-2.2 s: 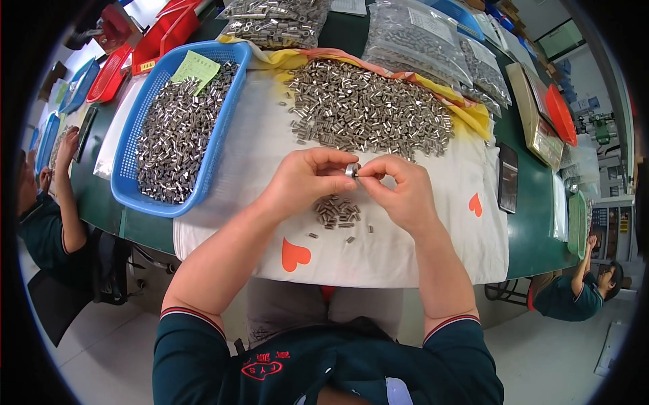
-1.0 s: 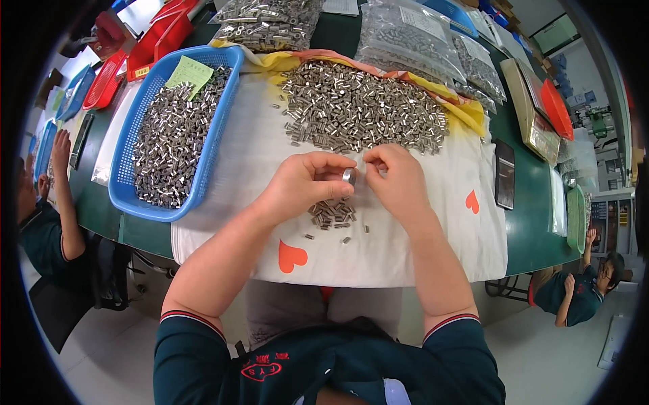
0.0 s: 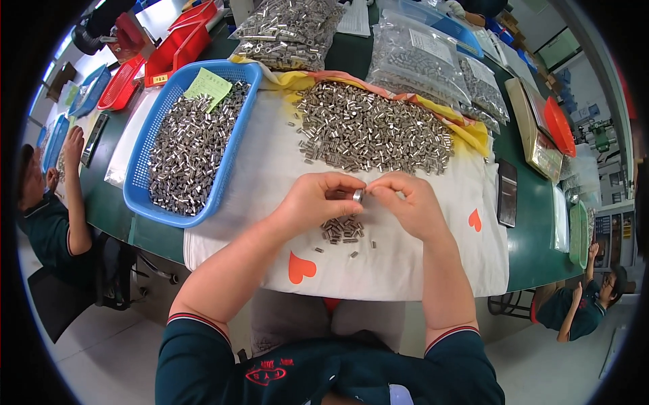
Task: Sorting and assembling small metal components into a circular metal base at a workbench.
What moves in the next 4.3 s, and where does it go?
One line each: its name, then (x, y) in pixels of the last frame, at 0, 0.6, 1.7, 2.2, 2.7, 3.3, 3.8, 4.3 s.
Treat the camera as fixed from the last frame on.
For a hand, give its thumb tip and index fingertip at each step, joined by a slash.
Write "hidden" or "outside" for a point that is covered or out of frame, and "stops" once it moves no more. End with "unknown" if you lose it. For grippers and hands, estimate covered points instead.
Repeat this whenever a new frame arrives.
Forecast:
round silver metal ring gauge: (358, 195) (369, 215) (351, 188) (354, 195) (369, 213) (355, 183) (358, 193) (366, 204)
left hand: (359, 208)/(362, 188) (364, 233)/(370, 210) (349, 199)/(353, 179) (355, 206)/(360, 187) (365, 230)/(369, 208) (353, 193)/(357, 172) (359, 206)/(363, 185) (362, 219)/(369, 197)
right hand: (374, 192)/(372, 188) (366, 174)/(367, 174) (362, 197)/(365, 194) (370, 197)/(367, 191) (365, 168)/(366, 164) (366, 192)/(367, 185) (371, 192)/(371, 184) (368, 172)/(370, 172)

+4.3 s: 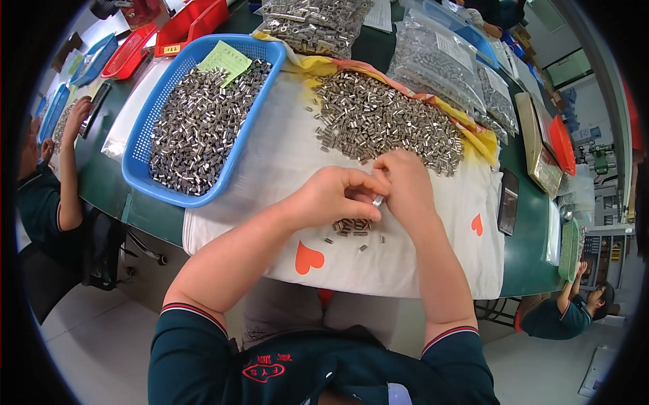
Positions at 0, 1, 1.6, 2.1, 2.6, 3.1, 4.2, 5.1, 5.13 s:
round silver metal ring gauge: (378, 200) (362, 181) hidden hidden (375, 200) (370, 182) (374, 198) (366, 181) (367, 182)
small metal cylinder: hidden hidden hidden hidden (395, 169) (375, 185) hidden hidden hidden
small metal cylinder: hidden hidden hidden hidden hidden hidden (384, 172) (372, 185) (372, 185)
left hand: (374, 215)/(381, 194) (364, 193)/(366, 174) (378, 229)/(389, 208) (369, 239)/(381, 219) (371, 211)/(380, 193) (367, 194)/(373, 175) (370, 210)/(377, 190) (365, 192)/(367, 173) (366, 193)/(368, 174)
right hand: (380, 169)/(383, 168) (376, 190)/(379, 185) (382, 169)/(380, 161) (366, 165)/(365, 161) (394, 175)/(393, 168) (381, 193)/(383, 188) (388, 175)/(389, 169) (379, 192)/(380, 186) (380, 192)/(382, 187)

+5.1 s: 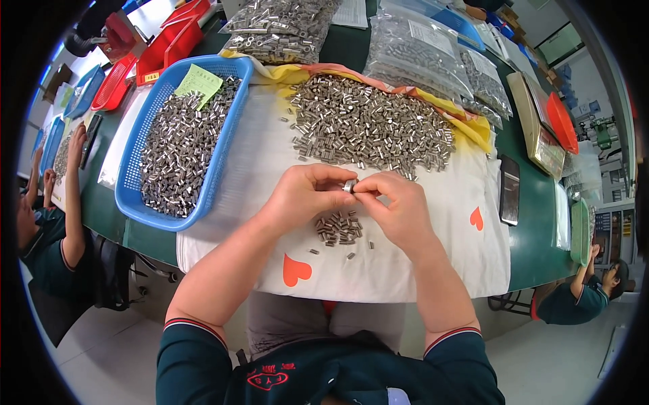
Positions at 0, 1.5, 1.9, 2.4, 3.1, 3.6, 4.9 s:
round silver metal ring gauge: (350, 186) (341, 182) (343, 184) (351, 209) (351, 211) hidden (362, 187)
left hand: (349, 198)/(351, 177) (337, 193)/(343, 173) (340, 195)/(345, 173) (348, 221)/(357, 202) (347, 222)/(354, 204) (357, 242)/(364, 221) (361, 200)/(368, 184)
right hand: (364, 196)/(364, 190) (353, 191)/(352, 183) (359, 193)/(359, 185) (359, 177)/(362, 174) (411, 172)/(399, 170) (352, 173)/(362, 171) (377, 169)/(381, 165)

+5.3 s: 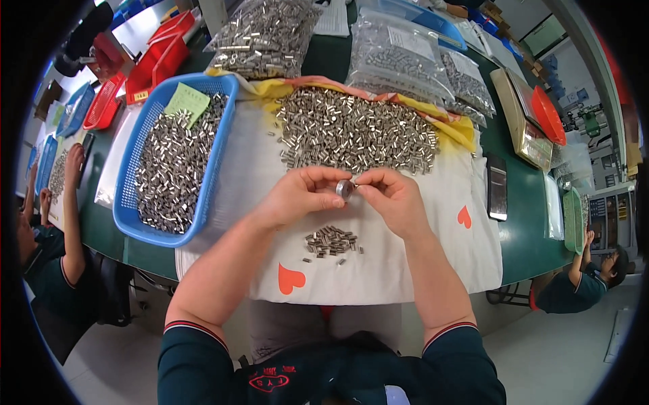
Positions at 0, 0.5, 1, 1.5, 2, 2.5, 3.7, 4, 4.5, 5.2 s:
round silver metal ring gauge: (345, 189) (350, 191) (344, 201) (355, 225) (348, 194) (349, 194) (342, 202) (338, 191) (340, 196) (347, 197)
small metal cylinder: (354, 185) (356, 192) (349, 205) hidden hidden hidden hidden hidden hidden hidden
small metal cylinder: hidden hidden hidden (361, 176) (356, 190) (354, 197) hidden hidden hidden hidden
left hand: (338, 202)/(348, 178) (346, 203)/(352, 180) (342, 210)/(348, 189) (351, 240)/(361, 220) (346, 206)/(351, 183) (347, 204)/(351, 183) (342, 214)/(350, 190) (336, 203)/(343, 177) (338, 205)/(342, 182) (346, 210)/(350, 189)
right hand: (360, 191)/(357, 184) (360, 198)/(362, 193) (357, 205)/(359, 199) (367, 180)/(370, 179) (366, 192)/(364, 187) (359, 200)/(358, 193) (367, 182)/(368, 177) (359, 194)/(356, 187) (352, 201)/(356, 198) (356, 203)/(357, 198)

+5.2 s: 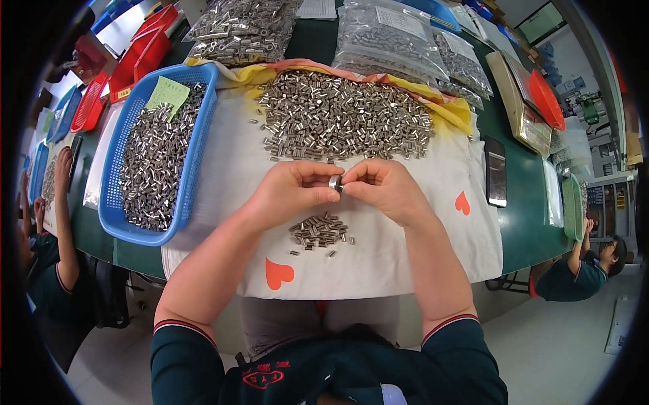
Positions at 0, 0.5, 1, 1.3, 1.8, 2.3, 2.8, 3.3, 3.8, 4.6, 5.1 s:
round silver metal ring gauge: (336, 183) (332, 182) (315, 173) (356, 179) (425, 220) (426, 219) (429, 212) (405, 233) (335, 178) stops
small metal cylinder: (342, 186) (338, 183) (322, 176) hidden hidden hidden (439, 210) hidden hidden hidden hidden
small metal cylinder: hidden hidden hidden hidden hidden hidden hidden hidden (377, 168) (350, 177) (343, 181)
left hand: (335, 197)/(339, 173) (332, 195)/(337, 170) (319, 185)/(322, 161) (361, 188)/(362, 172) (425, 219)/(428, 211) (430, 216)/(431, 209) (430, 208)/(432, 198) (404, 239)/(413, 214) (333, 188)/(345, 163) (332, 186)/(343, 163) (336, 190)/(342, 166)
right hand: (345, 189)/(346, 184) (342, 186)/(343, 183) (331, 180)/(331, 176) (371, 186)/(368, 181) (435, 219)/(432, 213) (435, 217)/(428, 212) (446, 215)/(446, 207) (474, 133)/(474, 128) (386, 173)/(385, 168) (359, 183)/(355, 175) (351, 184)/(353, 181)

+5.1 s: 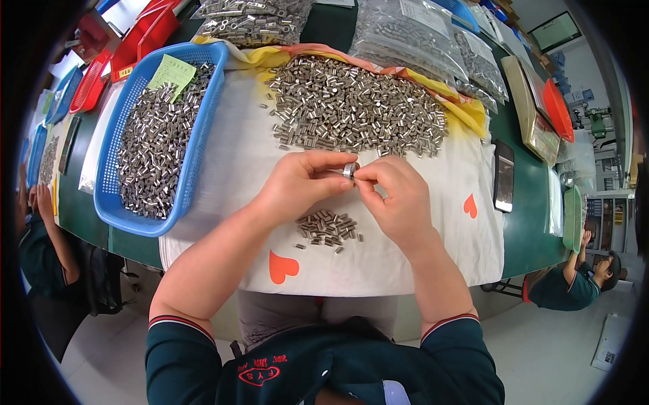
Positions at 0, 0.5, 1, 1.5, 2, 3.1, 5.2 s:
round silver metal ring gauge: (351, 171) (350, 182) (356, 203) (351, 173) (352, 176) (358, 189) (347, 169)
small metal cylinder: hidden hidden (378, 157) (357, 174) (358, 180) hidden hidden
left hand: (347, 184)/(353, 159) (347, 192)/(355, 170) (351, 219)/(363, 196) (346, 183)/(350, 158) (349, 187)/(354, 164) (353, 203)/(363, 180) (346, 184)/(346, 157)
right hand: (363, 179)/(365, 176) (363, 187)/(363, 177) (385, 164)/(388, 163) (368, 180)/(366, 173) (366, 184)/(368, 178) (385, 158)/(385, 155) (358, 177)/(361, 170)

